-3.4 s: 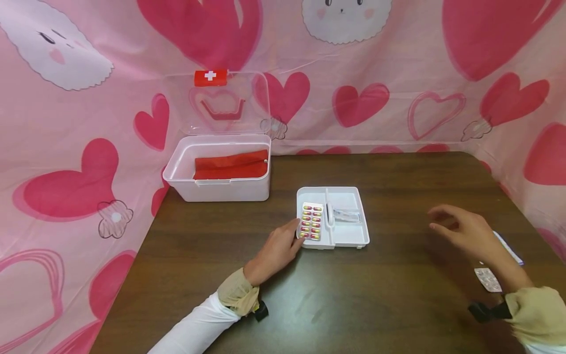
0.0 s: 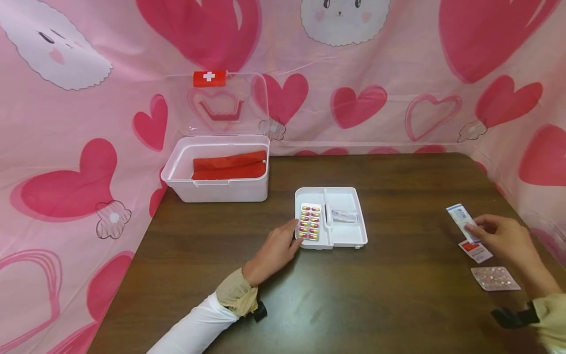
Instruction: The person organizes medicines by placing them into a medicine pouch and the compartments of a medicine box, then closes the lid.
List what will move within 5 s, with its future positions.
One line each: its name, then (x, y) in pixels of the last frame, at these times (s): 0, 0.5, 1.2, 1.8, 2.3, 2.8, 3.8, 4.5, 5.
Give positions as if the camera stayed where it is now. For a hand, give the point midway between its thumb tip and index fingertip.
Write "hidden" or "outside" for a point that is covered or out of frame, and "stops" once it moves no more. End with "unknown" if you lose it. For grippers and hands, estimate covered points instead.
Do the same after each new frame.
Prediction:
white and blue bandage packet: (464, 223) (421, 218) (385, 216) (361, 213) (347, 213) stops
right hand: (473, 228) (428, 222) (392, 219) (366, 214) (352, 212) (346, 210) (348, 213) (398, 217) (436, 228)

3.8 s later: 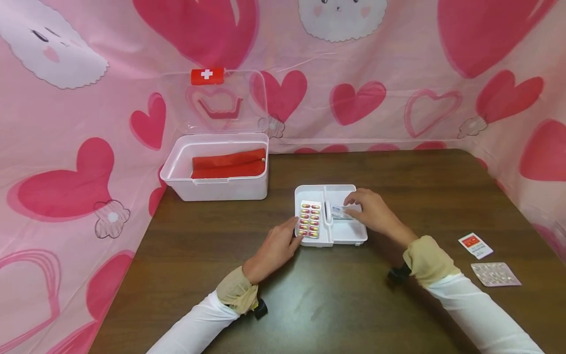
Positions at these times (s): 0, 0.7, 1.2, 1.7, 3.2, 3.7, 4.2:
red and white sachet: (475, 246) (475, 246) (474, 245) (473, 245) (453, 234) (425, 232) (404, 229)
right hand: (347, 210) (398, 214) (436, 225) (477, 237) (458, 230) (428, 226) (407, 224)

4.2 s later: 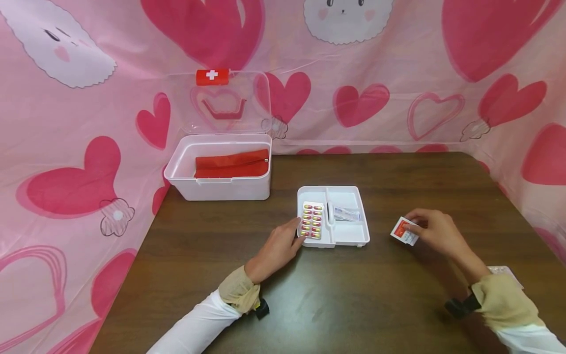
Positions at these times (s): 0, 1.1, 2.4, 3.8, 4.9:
red and white sachet: (406, 231) (369, 226) (349, 233) stops
right hand: (409, 226) (369, 221) (348, 229) (459, 242) (498, 272)

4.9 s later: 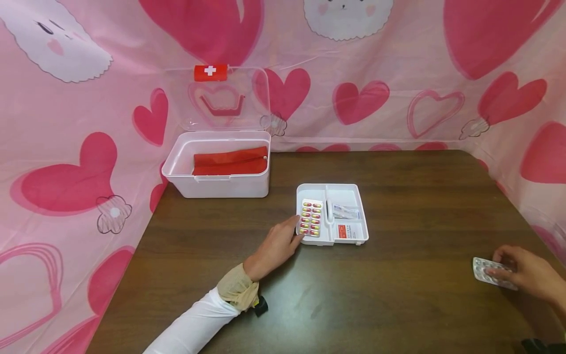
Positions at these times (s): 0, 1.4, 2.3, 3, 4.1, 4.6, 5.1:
silver pill blister pack: (494, 273) (440, 243) (404, 227) (391, 220) (363, 199) (349, 191) (342, 192)
right hand: (496, 270) (441, 238) (404, 223) (391, 217) (361, 195) (349, 187) (341, 187)

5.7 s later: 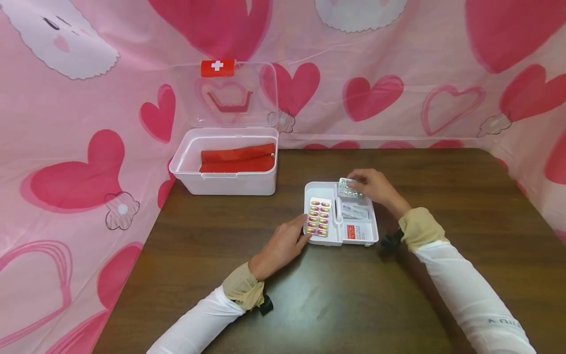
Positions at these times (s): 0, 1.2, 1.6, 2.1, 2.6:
left hand: (311, 227) (311, 226) (310, 226) (263, 192) unknown
right hand: (349, 184) (350, 191) (370, 198) (342, 205) unknown

